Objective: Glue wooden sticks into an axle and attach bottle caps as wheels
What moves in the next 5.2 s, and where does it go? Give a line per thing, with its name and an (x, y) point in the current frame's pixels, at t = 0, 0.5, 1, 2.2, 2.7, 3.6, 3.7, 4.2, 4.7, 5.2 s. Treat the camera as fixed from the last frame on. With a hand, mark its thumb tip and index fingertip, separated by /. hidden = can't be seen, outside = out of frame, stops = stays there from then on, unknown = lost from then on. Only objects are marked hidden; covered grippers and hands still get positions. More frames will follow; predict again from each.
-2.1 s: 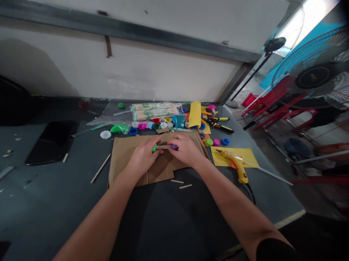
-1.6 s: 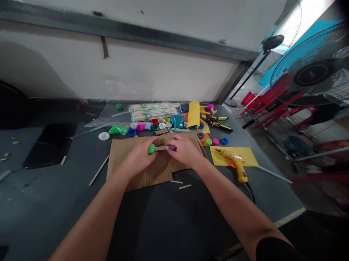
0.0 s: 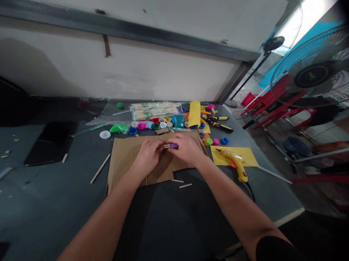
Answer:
right hand: (170, 149)/(167, 144) (170, 149)/(167, 144) (168, 146)/(166, 147) (172, 150)/(169, 137) (176, 150)/(173, 144) (176, 149)/(173, 146) (176, 149)/(172, 146) (176, 150)/(170, 142) (175, 150)/(171, 145) (173, 151)/(169, 137)

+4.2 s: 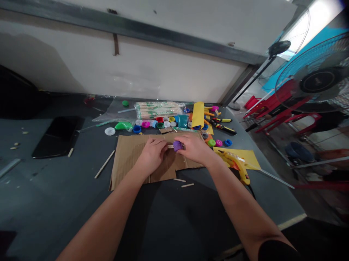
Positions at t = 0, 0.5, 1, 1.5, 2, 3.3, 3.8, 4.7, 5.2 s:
purple bottle cap: (178, 146) (177, 146) (177, 146) (178, 145) (178, 145) (178, 145) (178, 145) (177, 138) (179, 137)
yellow hot glue gun: (238, 162) (238, 162) (238, 162) (238, 162) (243, 163) (205, 141) (198, 146) stops
right hand: (179, 149)/(174, 141) (178, 149)/(174, 144) (176, 150)/(173, 136) (245, 158)/(250, 161) (240, 171)/(243, 174) (198, 147)/(194, 149) (192, 148)/(192, 157) (195, 142)/(191, 150) (195, 144)/(193, 155)

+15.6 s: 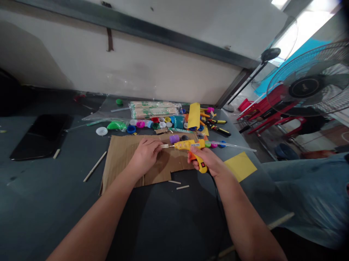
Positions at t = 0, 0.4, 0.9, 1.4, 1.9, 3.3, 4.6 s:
yellow hot glue gun: (194, 147) (194, 145) (193, 146) (194, 147) (194, 145) (213, 139) (249, 159)
right hand: (189, 146)/(189, 157) (189, 145)/(188, 155) (188, 146)/(187, 157) (190, 147)/(190, 157) (189, 145)/(188, 155) (213, 145)/(204, 143) (242, 168)/(239, 167)

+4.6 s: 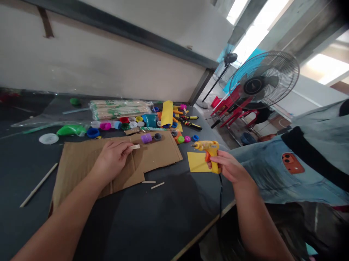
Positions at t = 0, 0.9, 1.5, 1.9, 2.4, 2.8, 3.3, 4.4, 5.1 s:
purple bottle cap: (146, 138) (146, 138) (146, 141) (150, 138) (145, 146) stops
yellow hot glue gun: (211, 149) (206, 158) (201, 160) stops
left hand: (132, 148)/(135, 148) (132, 148)/(135, 148) (131, 149)/(134, 151) (131, 149)/(135, 150) (131, 148)/(135, 149) (130, 148)/(136, 149) (131, 148)/(135, 149) (130, 149)/(134, 150) (120, 157)/(128, 132)
right hand: (209, 158)/(207, 157) (208, 162)/(210, 162) (152, 139)/(137, 139) (145, 143)/(147, 137) (145, 153)/(142, 142) (144, 152)/(141, 141) (144, 152)/(142, 144) (140, 152)/(138, 144) (142, 152)/(139, 144)

